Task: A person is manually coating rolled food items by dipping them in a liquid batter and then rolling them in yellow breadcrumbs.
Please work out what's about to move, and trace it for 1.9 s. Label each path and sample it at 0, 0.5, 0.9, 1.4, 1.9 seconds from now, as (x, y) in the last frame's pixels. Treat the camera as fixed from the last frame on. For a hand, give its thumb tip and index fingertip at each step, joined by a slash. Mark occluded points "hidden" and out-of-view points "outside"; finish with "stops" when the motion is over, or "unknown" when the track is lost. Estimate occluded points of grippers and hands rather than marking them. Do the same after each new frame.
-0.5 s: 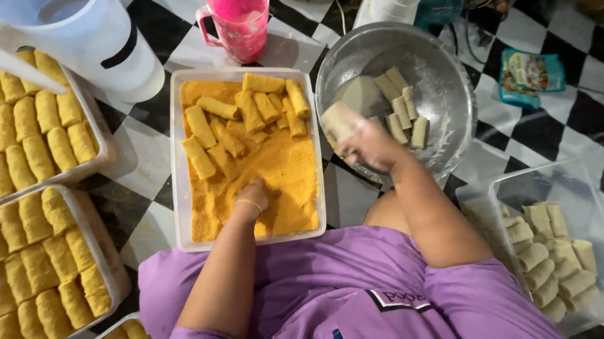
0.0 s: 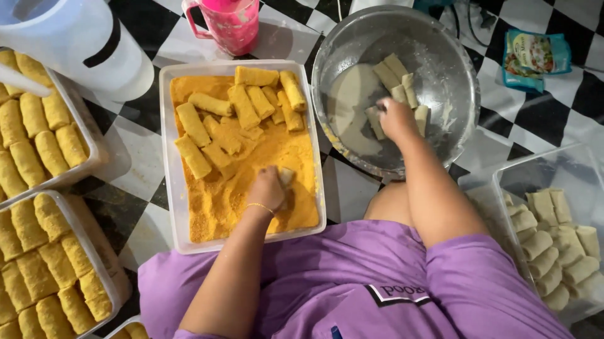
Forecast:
rolled pastry, breaded yellow: (284, 179) (281, 168) (300, 186) (218, 112) (204, 98)
pale battered rolled pastry: (377, 121) (358, 131) (366, 116) (371, 112) (305, 163)
left hand: (290, 190)/(274, 176) (272, 156)/(272, 160) (295, 201)/(292, 182) (245, 142)/(225, 134) (277, 162)/(276, 171)
right hand: (378, 113)/(378, 104) (363, 140)/(361, 125) (361, 116)/(358, 108) (368, 103)/(360, 108) (323, 148)/(311, 130)

